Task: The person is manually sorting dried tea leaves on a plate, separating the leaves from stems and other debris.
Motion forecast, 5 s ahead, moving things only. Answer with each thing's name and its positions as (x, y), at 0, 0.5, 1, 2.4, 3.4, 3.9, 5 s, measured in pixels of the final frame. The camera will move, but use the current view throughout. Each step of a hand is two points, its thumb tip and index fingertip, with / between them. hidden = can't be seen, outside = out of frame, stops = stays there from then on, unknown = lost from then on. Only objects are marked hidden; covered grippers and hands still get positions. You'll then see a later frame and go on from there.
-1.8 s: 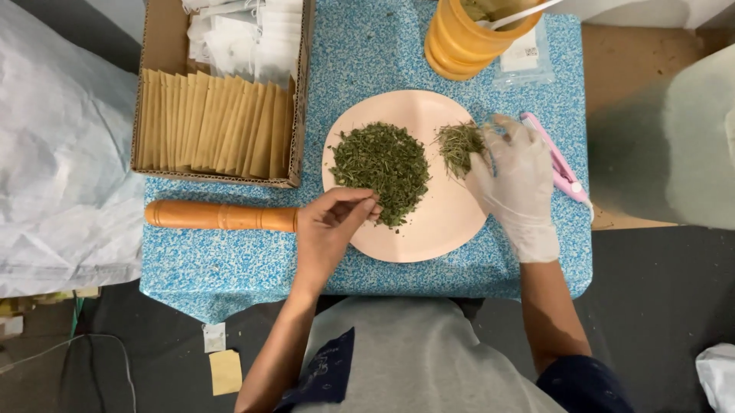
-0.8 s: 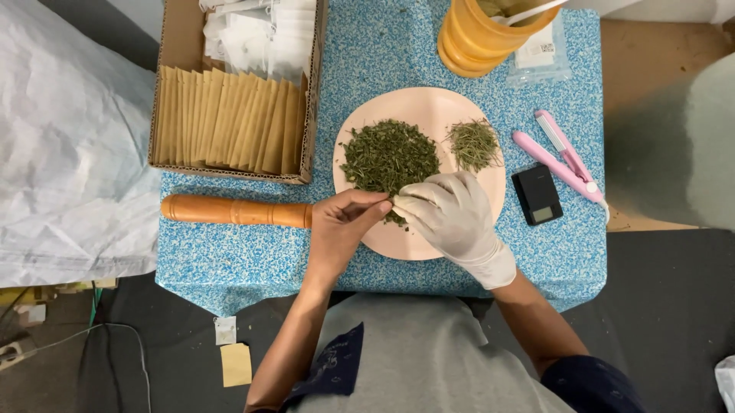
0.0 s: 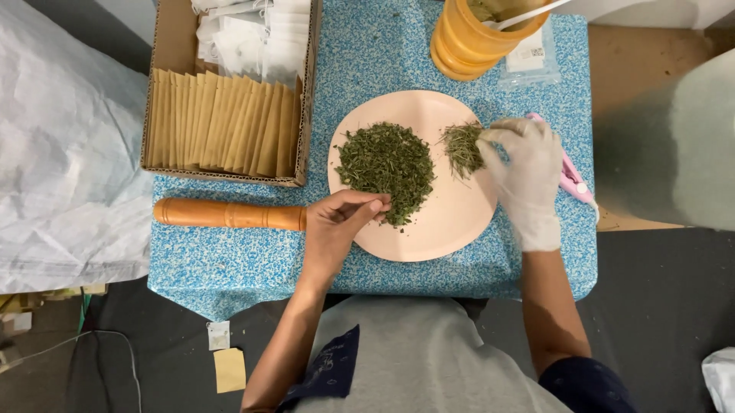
left hand: (384, 204)/(385, 196) (385, 194)/(390, 189) (408, 200)/(409, 184) (390, 160)/(388, 165) (384, 156)/(383, 155) (388, 162)/(389, 159) (394, 162)/(399, 155)
right hand: (478, 138)/(481, 136) (398, 200)/(402, 187) (409, 186)/(414, 194) (420, 166)/(421, 152) (404, 153)/(405, 141) (471, 130)/(472, 125) (405, 160)/(408, 148)

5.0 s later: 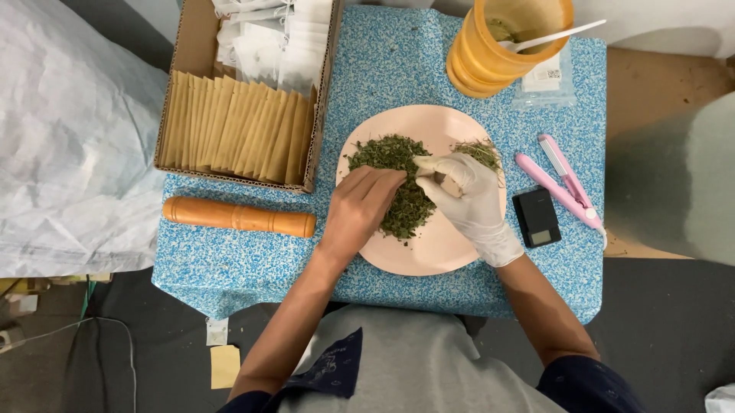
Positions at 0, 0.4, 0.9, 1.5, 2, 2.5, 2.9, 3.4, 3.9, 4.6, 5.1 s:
left hand: (401, 178)/(407, 172) (402, 180)/(406, 173) (404, 183)/(411, 178) (401, 175)/(406, 175) (403, 176)/(406, 180) (366, 181)/(377, 175) (374, 187)/(389, 176) (337, 194)/(368, 182) (351, 187)/(377, 179) (361, 182)/(378, 168) (371, 182)/(380, 166)
right hand: (412, 176)/(416, 165) (415, 175)/(412, 170) (412, 182)/(414, 174) (419, 173)/(416, 169) (410, 178)/(411, 178) (492, 152)/(493, 151) (483, 150)/(485, 143) (390, 175)/(391, 172) (389, 181)/(393, 172) (399, 170)/(402, 166) (405, 170)/(403, 169)

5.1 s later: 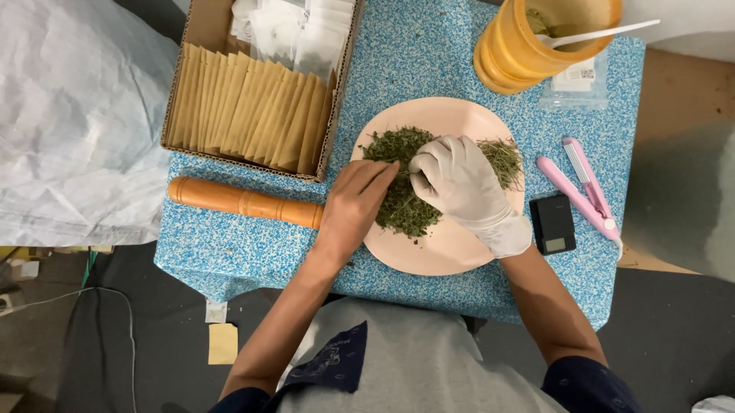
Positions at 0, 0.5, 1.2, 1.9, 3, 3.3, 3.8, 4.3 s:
small pinch of dried tea stems: (410, 173) (409, 170) (412, 167) (397, 175) (404, 176) (405, 175) (399, 178) (391, 174)
right hand: (422, 167)/(421, 166) (418, 165)/(425, 161) (419, 169)/(418, 162) (401, 181)/(402, 176) (409, 178)/(404, 166) (410, 177)/(406, 166) (401, 179)/(400, 168) (398, 174)/(398, 171)

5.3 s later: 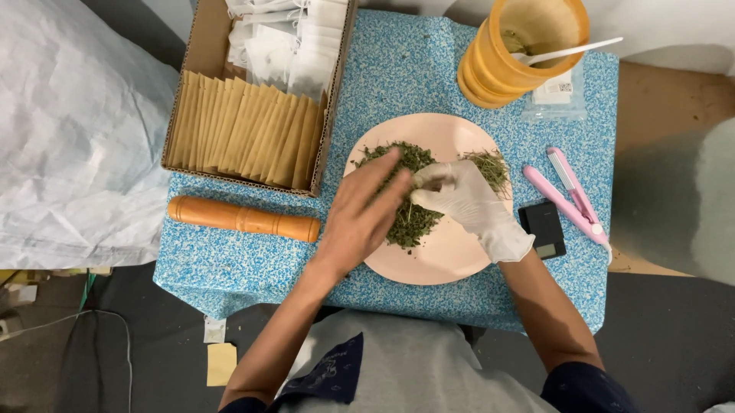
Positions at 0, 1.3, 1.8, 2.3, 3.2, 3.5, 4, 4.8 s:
left hand: (392, 195)/(412, 170) (398, 193)/(408, 188) (393, 192)/(402, 186) (395, 193)/(405, 186) (391, 193)/(401, 187) (390, 191)/(400, 186) (393, 195)/(404, 188) (396, 194)/(398, 185)
right hand: (407, 196)/(410, 187) (405, 195)/(403, 185) (407, 189)/(402, 180) (406, 189)/(406, 186) (409, 186)/(410, 184) (411, 181)/(411, 181) (409, 188)/(409, 187) (405, 185)/(411, 186)

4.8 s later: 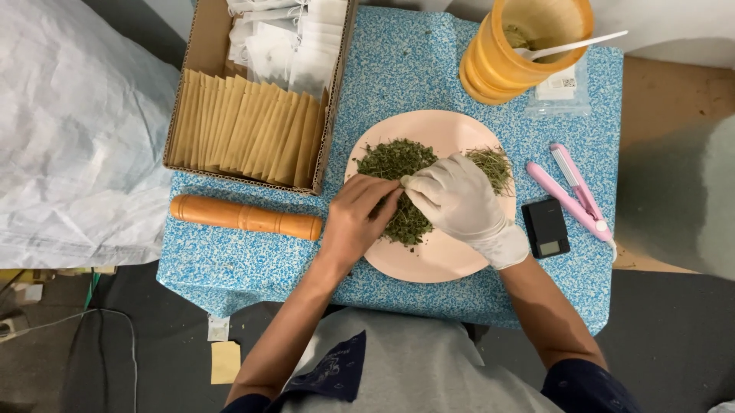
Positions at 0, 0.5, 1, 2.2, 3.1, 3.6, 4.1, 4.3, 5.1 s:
small pinch of dried tea stems: hidden (408, 176) (408, 183) (497, 160) hidden hidden hidden hidden hidden
left hand: (398, 192)/(400, 183) (385, 183)/(390, 180) (402, 193)/(406, 174) (402, 200)/(403, 190) (382, 199)/(390, 187) (400, 190)/(409, 188) (396, 184)/(402, 173) (395, 195)/(406, 178) (401, 196)/(412, 178)
right hand: (407, 183)/(413, 184) (418, 176)/(424, 176) (415, 184)/(416, 182) (503, 166)/(502, 158) (416, 186)/(411, 176) (413, 194)/(415, 186) (436, 180)/(433, 174) (424, 192)/(422, 184) (425, 190)/(423, 181)

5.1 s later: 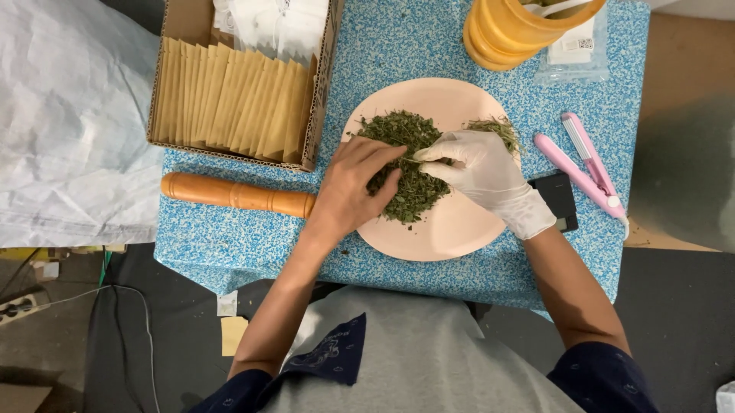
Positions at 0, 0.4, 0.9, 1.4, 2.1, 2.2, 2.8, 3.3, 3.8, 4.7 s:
small bunch of leafy tea stems: (412, 159) (415, 161) (400, 168) (405, 168) (415, 162) (415, 168) (417, 185) (411, 173) (399, 158) hidden
left hand: (394, 171)/(406, 152) (397, 166)/(402, 160) (393, 158)/(391, 151) (397, 155)/(396, 151) (403, 164)/(412, 145) (413, 172)/(422, 151) (422, 191)/(423, 193) (402, 159)/(401, 176) (379, 145)/(387, 163) (380, 178)/(385, 180)
right hand: (421, 164)/(419, 155) (420, 164)/(419, 151) (409, 173)/(404, 161) (399, 185)/(396, 173) (414, 176)/(412, 163) (414, 184)/(409, 168) (417, 203)/(418, 198) (419, 187)/(414, 178) (423, 168)/(408, 154) (419, 166)/(411, 148)

